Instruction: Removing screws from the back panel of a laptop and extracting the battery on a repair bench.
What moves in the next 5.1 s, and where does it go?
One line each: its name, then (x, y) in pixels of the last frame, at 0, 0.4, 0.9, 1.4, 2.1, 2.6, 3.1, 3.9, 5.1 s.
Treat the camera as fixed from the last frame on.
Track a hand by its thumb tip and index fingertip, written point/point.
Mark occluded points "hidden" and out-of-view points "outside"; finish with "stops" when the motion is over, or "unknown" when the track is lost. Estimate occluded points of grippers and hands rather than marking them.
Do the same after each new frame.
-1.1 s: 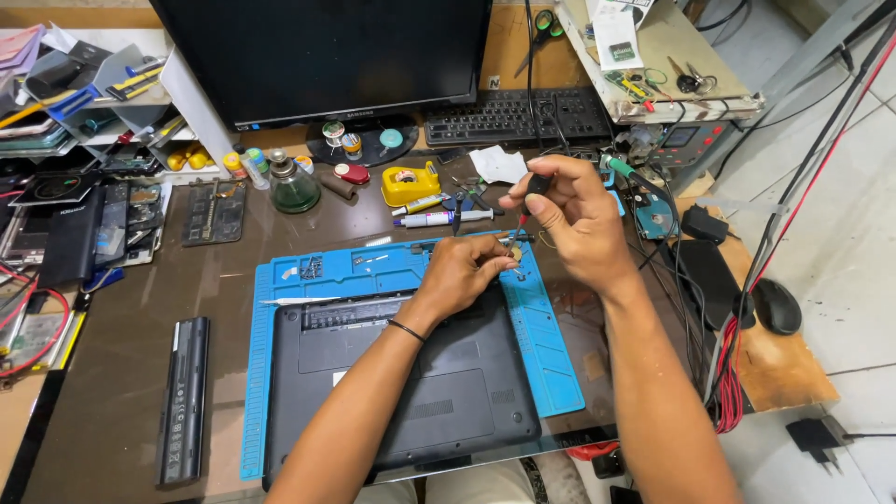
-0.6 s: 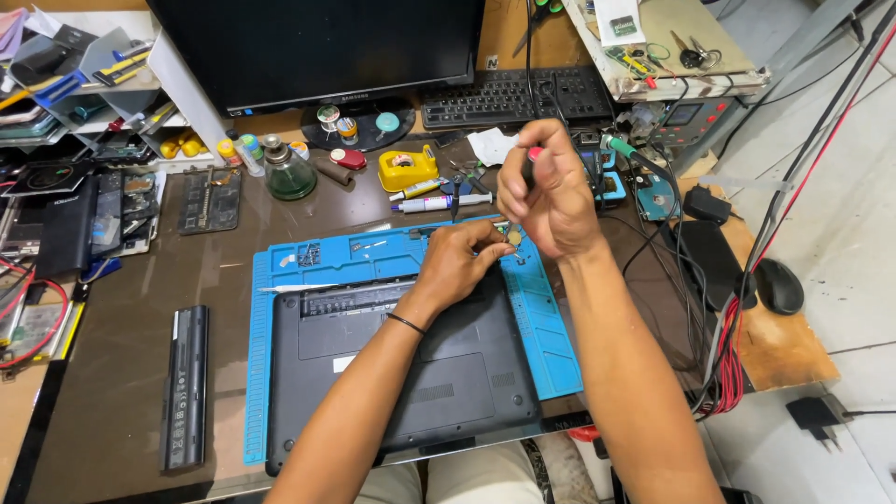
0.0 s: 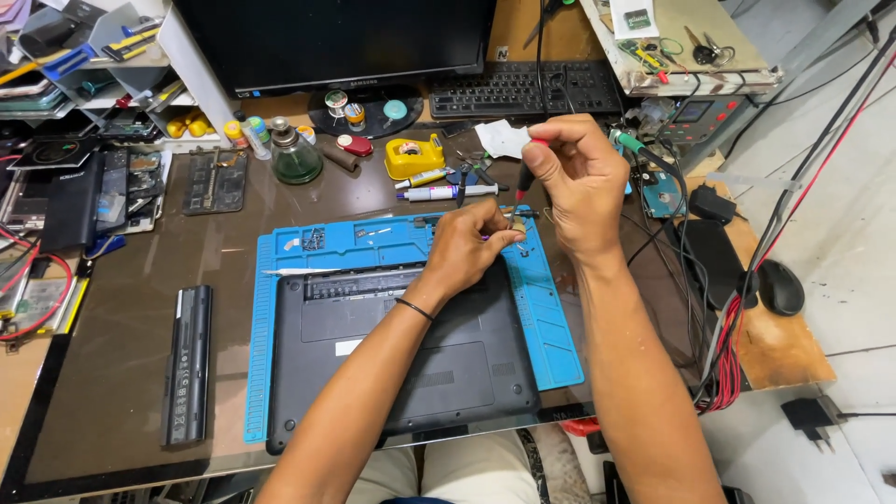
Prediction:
red and black screwdriver: (521, 193) (523, 195) (518, 193) (538, 183) (550, 202) (595, 194) (588, 233) (585, 337) (571, 345)
left hand: (520, 235)/(510, 228) (522, 232)/(517, 227) (522, 228)/(512, 221) (529, 233)/(521, 223) (492, 283)/(488, 235) (488, 260)/(484, 254) (476, 268)/(486, 244) (306, 385)/(286, 340) (284, 379)/(275, 348)
right hand: (532, 142)/(538, 131) (549, 144)/(535, 137) (521, 160)/(536, 118) (520, 173)/(553, 123) (568, 172)/(602, 119) (627, 157)/(675, 114) (621, 213)/(664, 203) (599, 369)/(604, 335) (522, 382)/(538, 407)

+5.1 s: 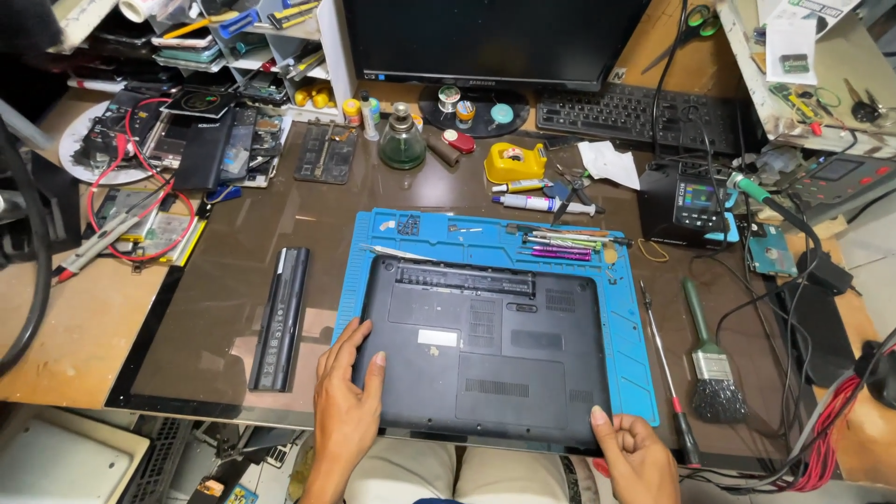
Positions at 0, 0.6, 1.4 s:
black laptop: (480, 350) (492, 331) (583, 248)
left hand: (377, 355)/(369, 324) (371, 354)/(374, 327) (428, 360)/(375, 295)
right hand: (597, 412)/(607, 441) (552, 398)/(586, 365) (612, 274)/(618, 154)

